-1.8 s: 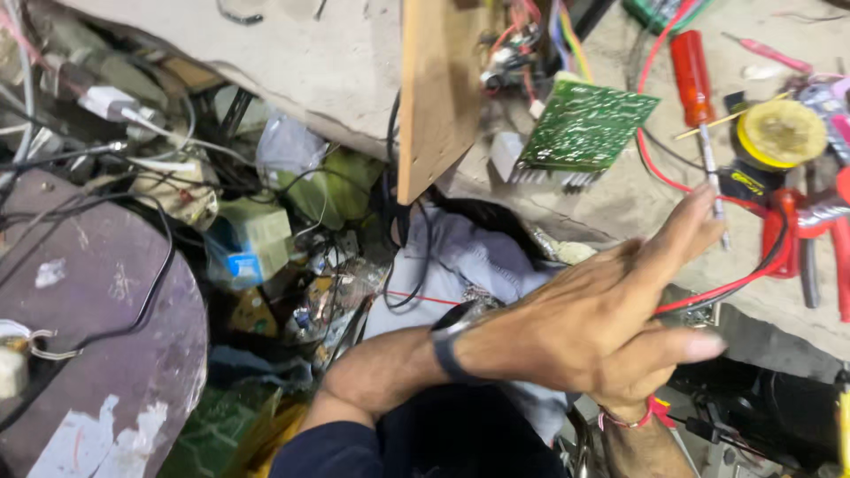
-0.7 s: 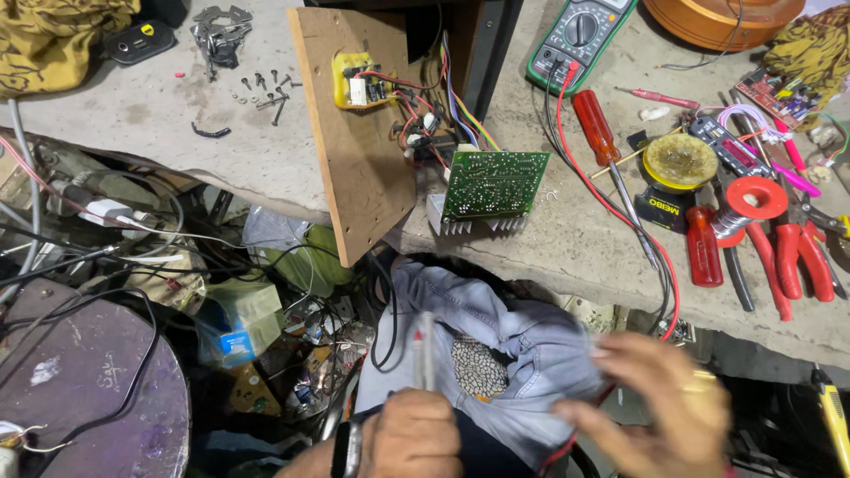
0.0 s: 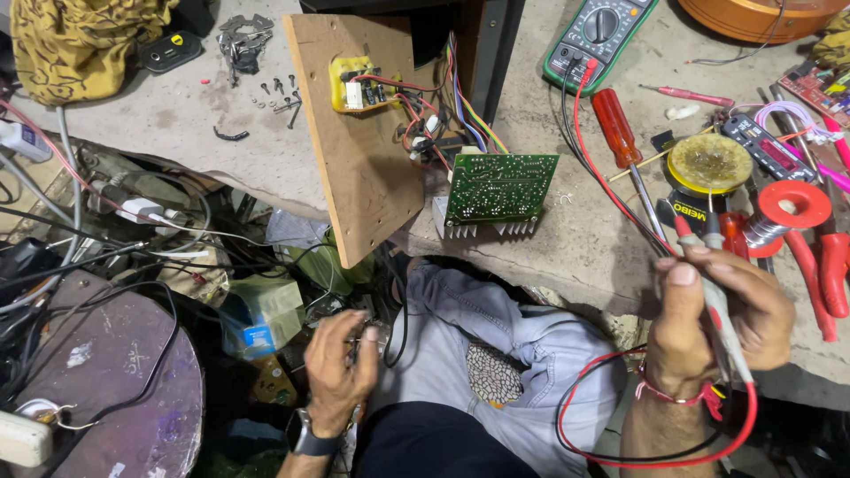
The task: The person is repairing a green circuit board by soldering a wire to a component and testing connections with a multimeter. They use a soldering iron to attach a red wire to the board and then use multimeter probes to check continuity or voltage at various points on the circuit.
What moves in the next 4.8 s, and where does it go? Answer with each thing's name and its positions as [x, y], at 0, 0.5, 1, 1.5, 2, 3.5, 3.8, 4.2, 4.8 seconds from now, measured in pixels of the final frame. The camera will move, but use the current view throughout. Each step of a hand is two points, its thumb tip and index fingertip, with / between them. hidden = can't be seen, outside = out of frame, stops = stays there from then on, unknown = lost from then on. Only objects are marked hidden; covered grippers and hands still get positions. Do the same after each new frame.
red-tipped multimeter probe: [715, 303] [699, 284] [685, 267] [672, 252] [719, 288] [404, 311] [431, 284] [420, 267] [423, 258]
black-tipped multimeter probe: [719, 339] hidden hidden hidden [718, 326] [787, 128] [668, 192] [635, 203] [617, 206]
green circuit board with heatsink: [501, 189] [501, 189] [501, 189] [501, 189] [501, 189] [501, 189] [501, 189] [501, 189] [477, 188]
left hand: [368, 330]/[354, 314] [180, 281]/[160, 281] [166, 277]/[150, 279] [187, 263]/[171, 266] [264, 332]/[248, 339] [461, 289]/[427, 272] [481, 260]/[450, 241] [465, 248]/[439, 233] [466, 237]/[443, 222]
right hand: [685, 266]/[705, 268] [614, 267]/[621, 265] unknown

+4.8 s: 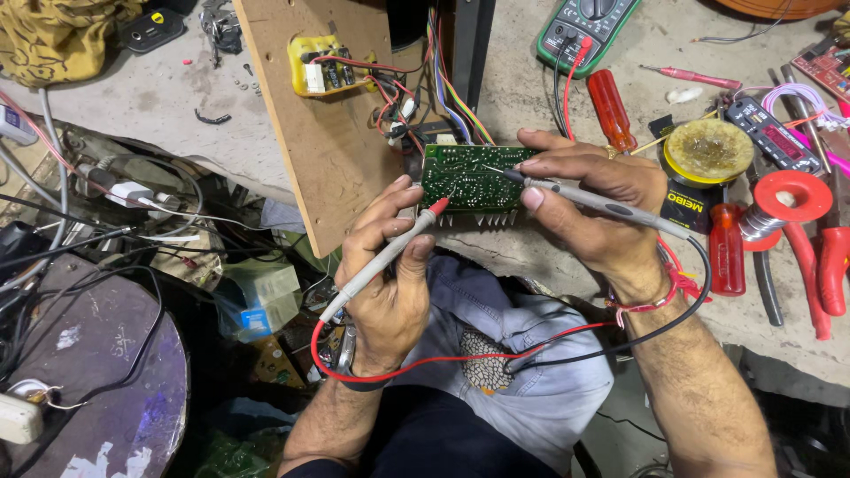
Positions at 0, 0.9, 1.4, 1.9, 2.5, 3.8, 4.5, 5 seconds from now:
black-tipped multimeter probe: [598, 203] [588, 204] stops
left hand: [429, 237]/[405, 221] [442, 230]/[418, 219] [440, 229]/[415, 219] [436, 226]/[414, 218] [435, 213]/[416, 208] [430, 217]/[412, 213] [436, 224]/[415, 216] [437, 223]/[417, 214]

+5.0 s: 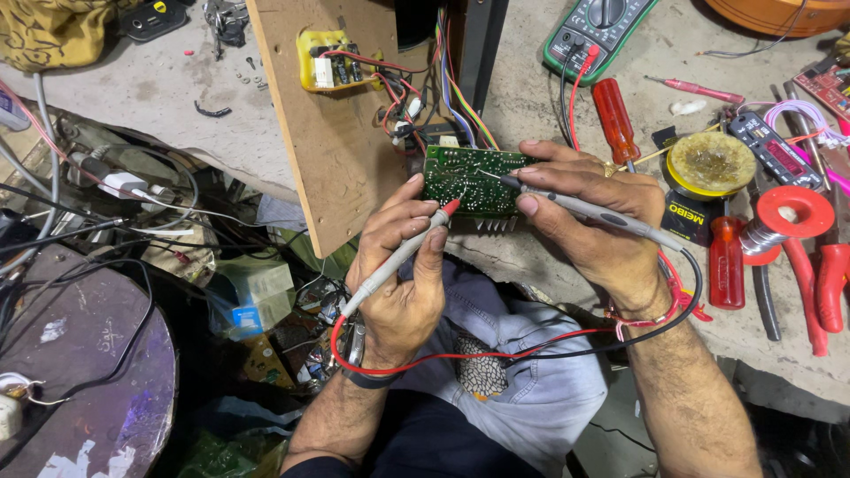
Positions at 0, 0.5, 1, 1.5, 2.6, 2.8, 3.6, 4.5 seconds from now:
right hand: [524, 203]/[528, 173] [525, 203]/[527, 173] [522, 206]/[524, 175] [521, 205]/[523, 176] [534, 211]/[535, 188] [532, 209]/[535, 188] [517, 212]/[521, 182] [513, 213]/[515, 183]

